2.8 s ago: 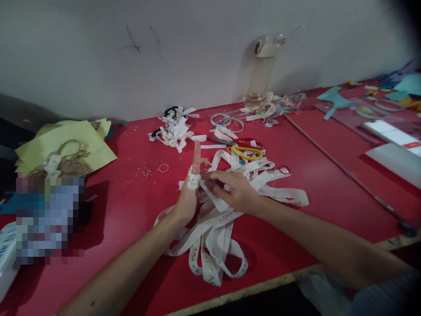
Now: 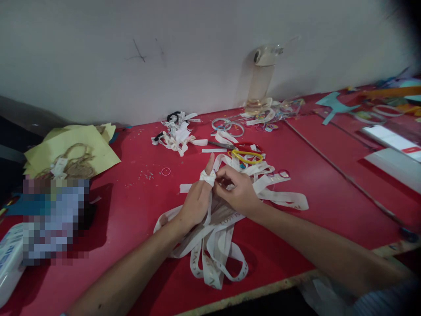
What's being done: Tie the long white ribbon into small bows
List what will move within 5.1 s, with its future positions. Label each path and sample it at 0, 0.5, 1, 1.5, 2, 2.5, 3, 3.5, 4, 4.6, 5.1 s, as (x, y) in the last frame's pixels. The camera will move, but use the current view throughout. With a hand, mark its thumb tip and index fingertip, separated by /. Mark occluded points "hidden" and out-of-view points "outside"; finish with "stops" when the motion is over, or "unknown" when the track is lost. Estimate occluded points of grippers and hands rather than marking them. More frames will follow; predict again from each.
long white printed ribbon: (209, 179) (221, 165) (219, 172) (215, 169) (218, 172) (215, 179) (213, 180) (214, 180) (210, 169) (214, 166) (217, 167)
right hand: (214, 184)/(216, 182) (223, 167)/(229, 169) (218, 173)/(220, 171) (218, 172)/(220, 165) (220, 166)/(219, 167) (217, 176)/(214, 173) (216, 174)/(214, 174) (219, 173)/(216, 172) (217, 174)/(218, 173) (215, 175)/(217, 174) (213, 179)/(220, 181)

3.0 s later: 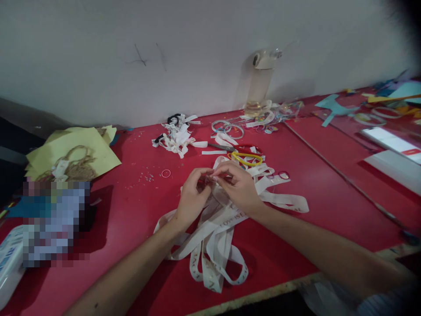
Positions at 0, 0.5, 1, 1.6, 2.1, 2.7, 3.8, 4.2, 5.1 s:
long white printed ribbon: (213, 182) (214, 182) (210, 171) (214, 169) (217, 169) (216, 170) (213, 171) (216, 168) (214, 176)
left hand: (213, 183)/(214, 173) (212, 186)/(217, 184) (207, 176)/(203, 175) (211, 178)/(210, 176) (210, 177)/(212, 179) (209, 175)/(210, 180) (205, 174)/(206, 175) (209, 176)/(208, 180) (211, 180)/(209, 190)
right hand: (216, 176)/(214, 176) (219, 175)/(216, 175) (217, 177)/(218, 176) (215, 178)/(217, 177) (213, 182)/(221, 184) (213, 183)/(223, 183) (214, 181)/(212, 183) (224, 169)/(225, 159) (217, 175)/(215, 175)

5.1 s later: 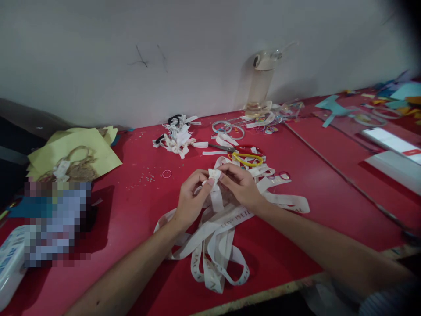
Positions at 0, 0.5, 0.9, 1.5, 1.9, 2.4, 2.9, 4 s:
left hand: (212, 181)/(210, 190) (218, 184)/(218, 188) (217, 184)/(217, 187) (214, 183)/(211, 188) (213, 180)/(212, 176) (213, 179)/(209, 177) (212, 179)/(211, 179) (212, 177)/(212, 180)
right hand: (218, 175)/(215, 175) (223, 171)/(222, 173) (223, 171)/(220, 176) (219, 175)/(225, 188) (222, 171)/(228, 185) (220, 175)/(225, 187) (218, 178)/(223, 186) (216, 178)/(226, 186)

